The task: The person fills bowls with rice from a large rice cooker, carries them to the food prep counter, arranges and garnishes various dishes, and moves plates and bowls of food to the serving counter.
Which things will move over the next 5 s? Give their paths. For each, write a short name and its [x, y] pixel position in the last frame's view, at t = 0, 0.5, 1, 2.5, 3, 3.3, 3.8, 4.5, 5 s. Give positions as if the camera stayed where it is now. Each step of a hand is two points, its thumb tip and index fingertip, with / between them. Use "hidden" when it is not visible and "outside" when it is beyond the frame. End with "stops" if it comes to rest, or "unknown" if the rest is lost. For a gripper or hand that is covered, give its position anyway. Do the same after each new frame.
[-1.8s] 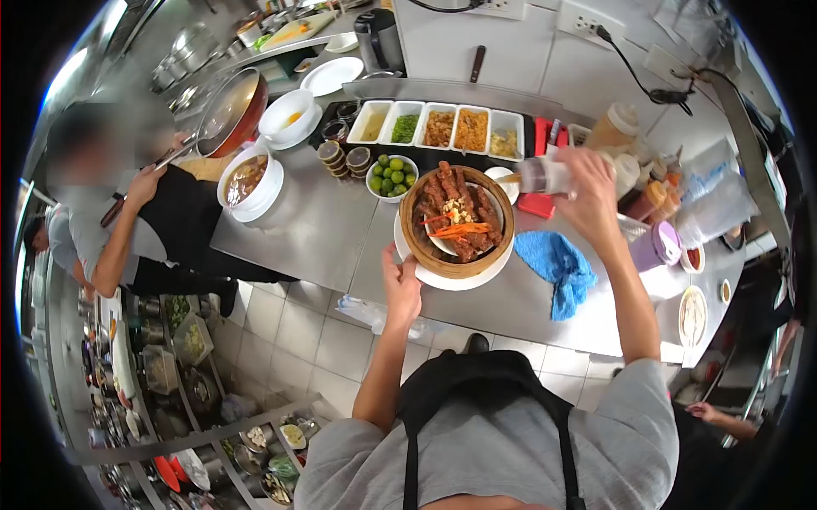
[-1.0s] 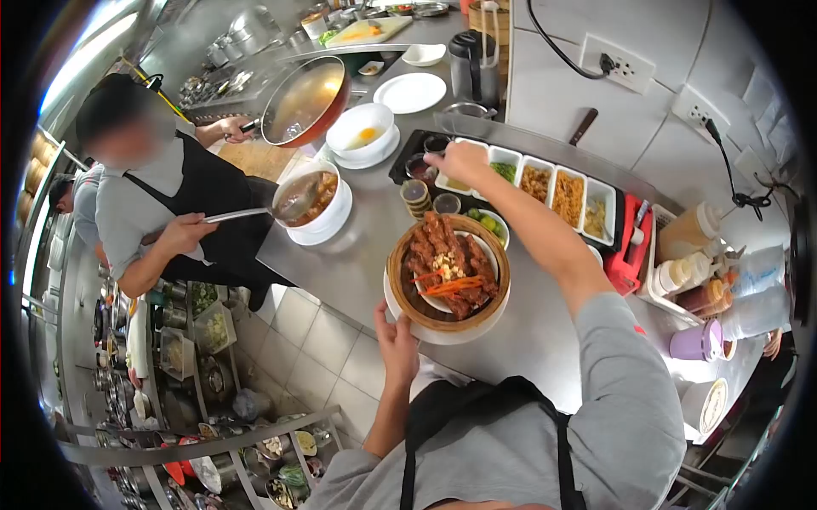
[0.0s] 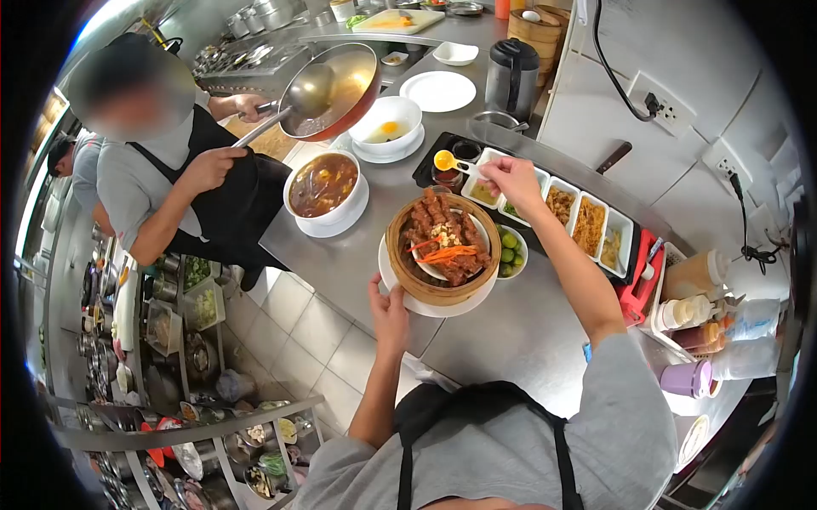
bamboo steamer of chicken feet on a white plate: [442, 249] [443, 245] [432, 250] outside [720, 483] [720, 459] [715, 443] [724, 420] [737, 428]
small white spoon: [453, 163] [460, 218] [454, 171] hidden hidden hidden hidden hidden hidden
left hand: [397, 282]/[386, 271] [395, 278]/[387, 267] [387, 281]/[375, 269] [669, 497]/[676, 482] [687, 439]/[691, 423] [684, 421]/[684, 402] [664, 442]/[658, 422] [653, 450]/[645, 431] [640, 458]/[633, 442]
right hand: [484, 169]/[482, 173] [509, 233]/[511, 228] [472, 168]/[475, 167] outside [702, 499]/[707, 489] [705, 476]/[709, 466] [706, 461]/[707, 452] [716, 434]/[712, 428] [762, 418]/[765, 412]

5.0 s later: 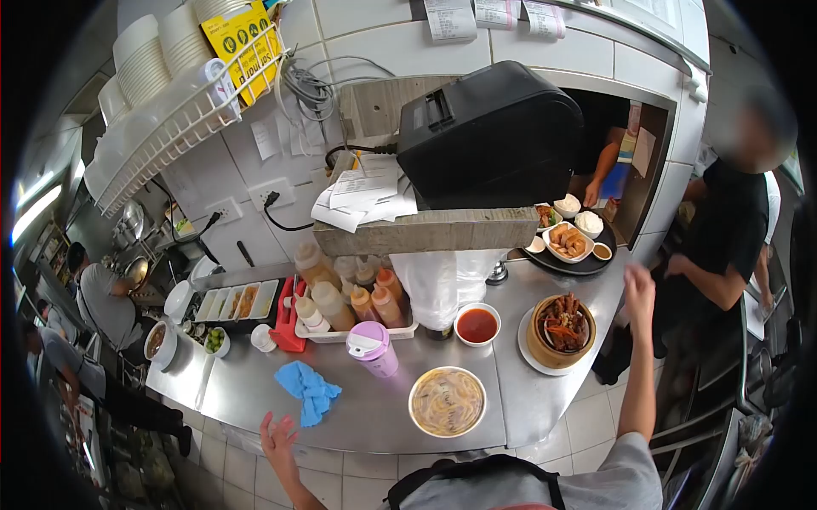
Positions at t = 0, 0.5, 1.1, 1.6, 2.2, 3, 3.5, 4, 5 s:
bamboo steamer of chicken feet on a white plate: [559, 331] [559, 331] [559, 331] [559, 331] [559, 331] [559, 331] [559, 331] [558, 329] [568, 273]
white and pink order ticket: [497, 13] [497, 13] [434, 255] [337, 124] [331, 115] [372, 197] [365, 192] stops
left hand: [274, 424]/[270, 414] [254, 481]/[241, 469] [370, 393]/[319, 343] [325, 97]/[335, 99] [319, 99]/[328, 96] [354, 177]/[332, 158] [344, 424]/[331, 404] [325, 431]/[320, 414] [380, 425]/[382, 417]
right hand: [628, 276]/[629, 265] [511, 53]/[502, 40] [531, 329]/[515, 281] [597, 370]/[587, 343] [613, 345]/[614, 319] [652, 357]/[655, 307] [403, 454]/[394, 443] [555, 369]/[552, 365] [549, 333]/[542, 327]

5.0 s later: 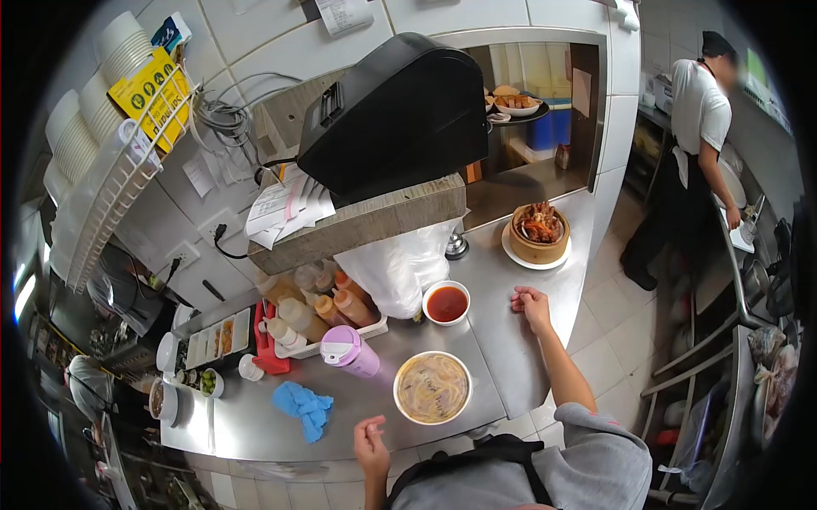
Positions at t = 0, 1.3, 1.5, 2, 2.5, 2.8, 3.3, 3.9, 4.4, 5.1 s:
blue cloth: [304, 408] [304, 408] [304, 408] [278, 401] [188, 410] [188, 410] [188, 410] [188, 410] [188, 410] [293, 392]
left hand: [371, 425]/[372, 417] [296, 452]/[303, 450] [241, 452]/[249, 449] [190, 450]/[191, 446] [160, 434]/[162, 433] [155, 438]/[156, 436] [155, 441]/[156, 440] [159, 447]/[162, 447] [161, 437]/[163, 435] [170, 428]/[165, 425]
right hand: [523, 295]/[515, 290] [360, 450]/[348, 437] [278, 425]/[270, 414] [287, 408]/[283, 397] [200, 356]/[200, 352] [210, 356]/[209, 354] [194, 340]/[198, 337] [149, 398]/[150, 398] [151, 399]/[151, 400] [299, 406]/[298, 397]

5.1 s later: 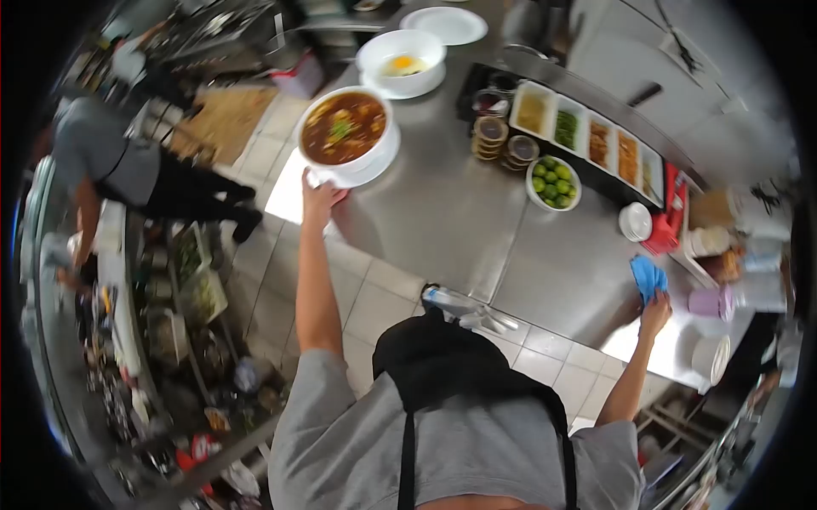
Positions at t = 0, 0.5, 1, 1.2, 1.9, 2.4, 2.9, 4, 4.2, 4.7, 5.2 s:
blue cloth: [648, 277] [402, 161] [411, 132] [410, 144] [415, 142] [358, 101] [335, 192] [380, 100] [427, 128] [446, 224] [469, 193]
white bowl of brown soup on a saucer: [345, 131] [346, 131] [353, 132] [353, 133] [354, 148] [342, 145] [343, 145] [342, 144] [338, 143] [336, 143] [346, 145]
left hand: [331, 182]/[308, 170] [305, 160]/[302, 140] [310, 164]/[310, 133] [308, 165]/[306, 135] [309, 167]/[305, 143] [281, 159]/[286, 155] [252, 205]/[249, 197] [305, 173]/[312, 166] [298, 174]/[306, 169] [410, 220]/[411, 212] [297, 122]/[315, 143]
right hand: [651, 297]/[654, 288] [424, 164]/[419, 160] [408, 116]/[405, 110] [400, 117]/[396, 109] [404, 134]/[403, 127] [334, 107]/[340, 110] [350, 226]/[352, 223] [360, 100]/[365, 96] [396, 112]/[403, 106] [421, 201]/[426, 193] [403, 123]/[402, 153]

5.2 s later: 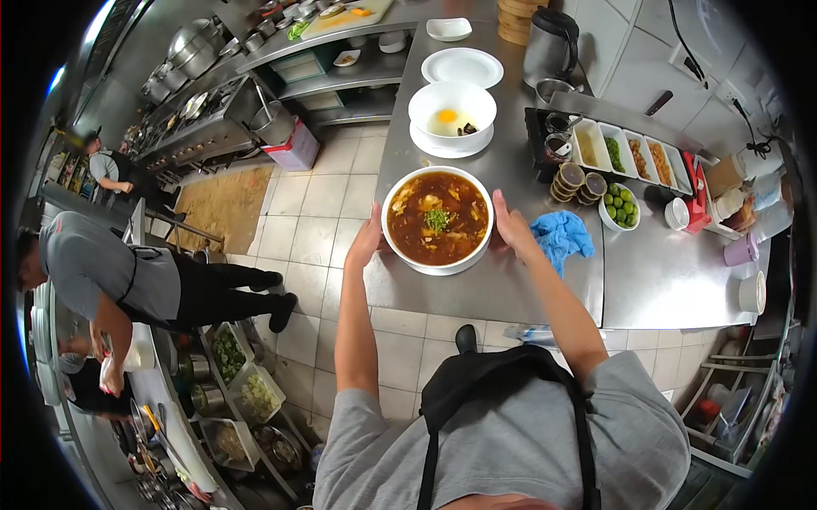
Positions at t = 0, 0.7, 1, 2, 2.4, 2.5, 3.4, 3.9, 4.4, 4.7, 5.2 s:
white bowl of brown soup on a saucer: [438, 219] [437, 219] [438, 219] [439, 221] [472, 222] [494, 225] [773, 317] [791, 293] [779, 259] [765, 239] [767, 230]
left hand: [374, 203]/[391, 221] [380, 201]/[397, 214] [382, 201]/[397, 211] [384, 202]/[402, 213] [403, 196]/[415, 198] [425, 193]/[436, 198] [777, 281]/[762, 289] [793, 265]/[784, 275] [777, 242]/[771, 250] [762, 224]/[755, 232] [756, 216]/[748, 214]
right hand: [496, 186]/[490, 214] [494, 196]/[478, 226] [478, 169]/[480, 188] [495, 196]/[478, 220] [542, 197]/[513, 211] [565, 200]/[535, 210] [785, 324]/[769, 316] unknown

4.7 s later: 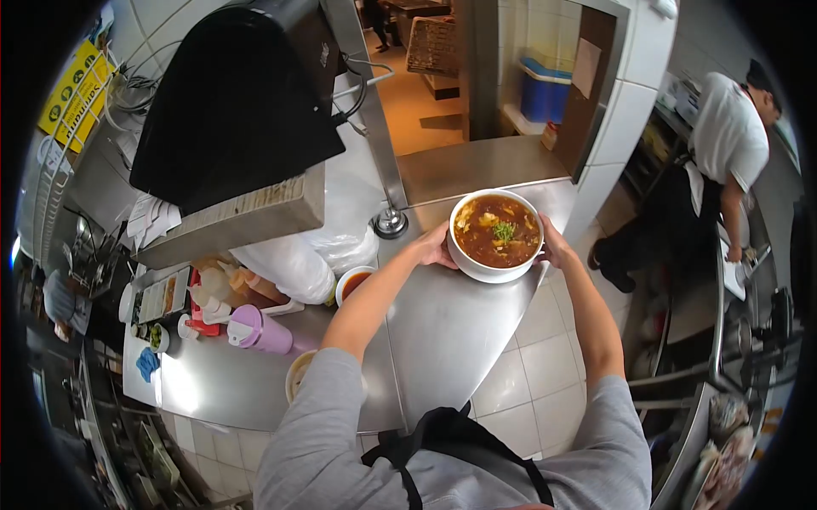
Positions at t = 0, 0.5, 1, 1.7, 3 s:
white bowl of brown soup on a saucer: [495, 233] [488, 214] stops
left hand: [456, 215]/[466, 236] [445, 209]/[439, 215] [407, 343]/[411, 321] [195, 458]/[182, 427] [186, 442]/[179, 422]
right hand: [541, 210]/[527, 224] [507, 131]/[512, 131] [388, 203]/[392, 200] outside outside

